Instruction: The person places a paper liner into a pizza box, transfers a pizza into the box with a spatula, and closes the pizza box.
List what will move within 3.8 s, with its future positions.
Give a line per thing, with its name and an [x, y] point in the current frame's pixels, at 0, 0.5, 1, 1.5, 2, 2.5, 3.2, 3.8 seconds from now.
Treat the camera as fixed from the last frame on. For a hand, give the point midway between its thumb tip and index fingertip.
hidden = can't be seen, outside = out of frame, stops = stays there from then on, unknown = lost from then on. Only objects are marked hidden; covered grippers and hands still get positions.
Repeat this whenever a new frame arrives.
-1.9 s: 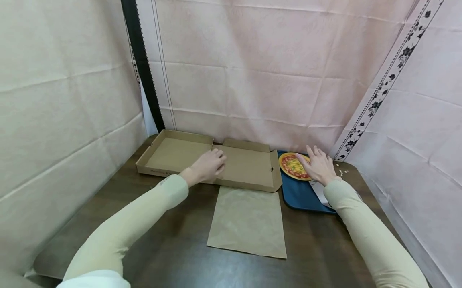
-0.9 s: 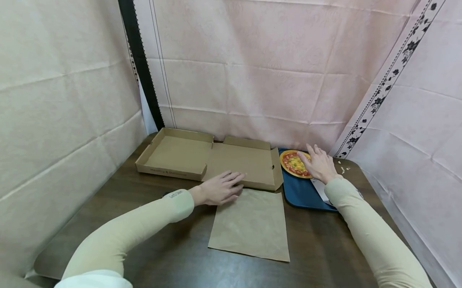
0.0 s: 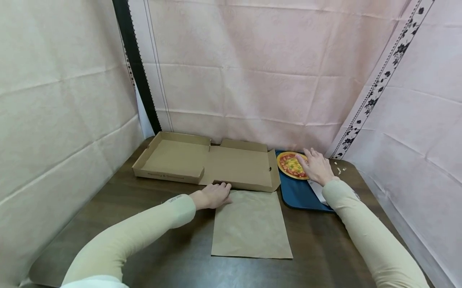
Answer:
brown paper liner: [250, 222] [251, 224] [252, 223] [248, 222] [250, 221] [247, 218] [250, 216] [242, 212]
left hand: [228, 198] [228, 198] [229, 199] [232, 197] [230, 196] [231, 190] [234, 185] [229, 177]

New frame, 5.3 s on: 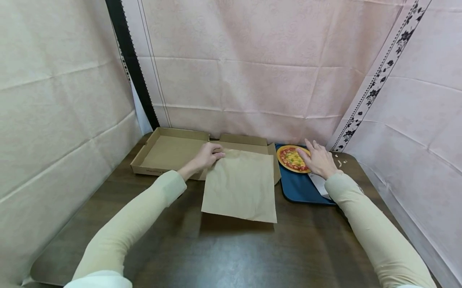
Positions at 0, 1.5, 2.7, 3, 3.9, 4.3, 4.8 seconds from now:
brown paper liner: [240, 183] [212, 146] [189, 139] [185, 137] [175, 137] [175, 139] [177, 142]
left hand: [223, 156] [180, 135] [156, 134] [152, 134] [142, 136] [142, 137] [147, 140]

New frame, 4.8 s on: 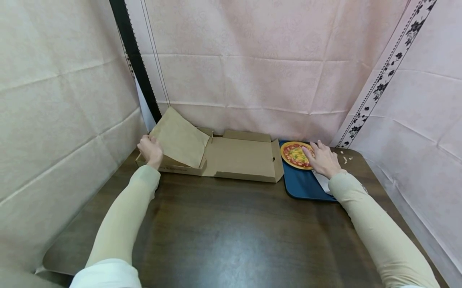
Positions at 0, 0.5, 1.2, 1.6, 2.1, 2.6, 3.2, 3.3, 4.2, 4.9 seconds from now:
brown paper liner: [180, 139] [182, 142] [182, 146] [182, 147] [181, 149] stops
left hand: [150, 137] [155, 139] [155, 143] [154, 147] [152, 149] [150, 145] [182, 153] [182, 155] [179, 161] [181, 159]

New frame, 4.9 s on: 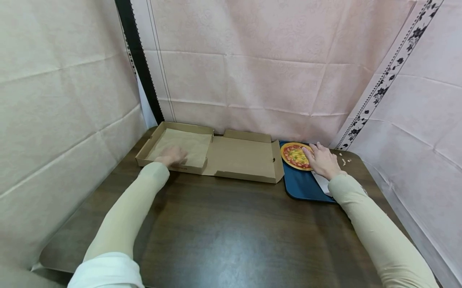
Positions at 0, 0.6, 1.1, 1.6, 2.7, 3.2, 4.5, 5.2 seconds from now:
metal spatula with black handle: [325, 186] [325, 186] [325, 186] [325, 186] [325, 186] [325, 186] [339, 184] [336, 182]
left hand: [182, 157] [214, 144] [257, 153] [288, 172] [289, 182] [289, 183] unknown

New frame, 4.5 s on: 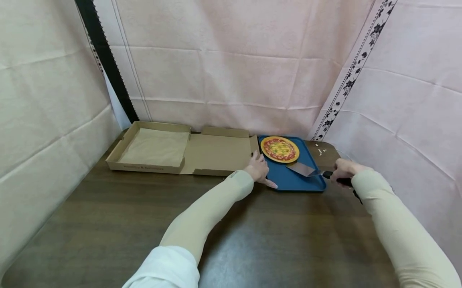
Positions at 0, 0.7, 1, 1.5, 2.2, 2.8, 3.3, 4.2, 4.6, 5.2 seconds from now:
metal spatula with black handle: [316, 173] [313, 171] [311, 170] [305, 170] [307, 169] [309, 167] [307, 166] [304, 164] stops
right hand: [332, 180] [328, 178] [324, 178] [314, 175] [317, 178] [318, 176] [314, 175] [310, 173] [309, 172] [307, 170]

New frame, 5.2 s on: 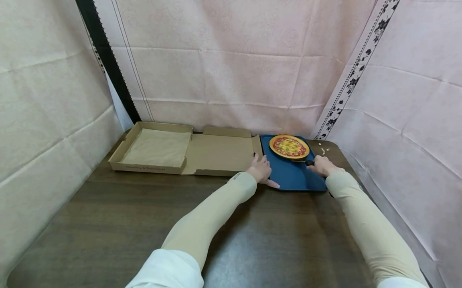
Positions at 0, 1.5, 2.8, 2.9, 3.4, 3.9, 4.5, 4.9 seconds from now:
small pizza: [289, 147] [290, 149] [287, 144] [286, 144] [282, 142] stops

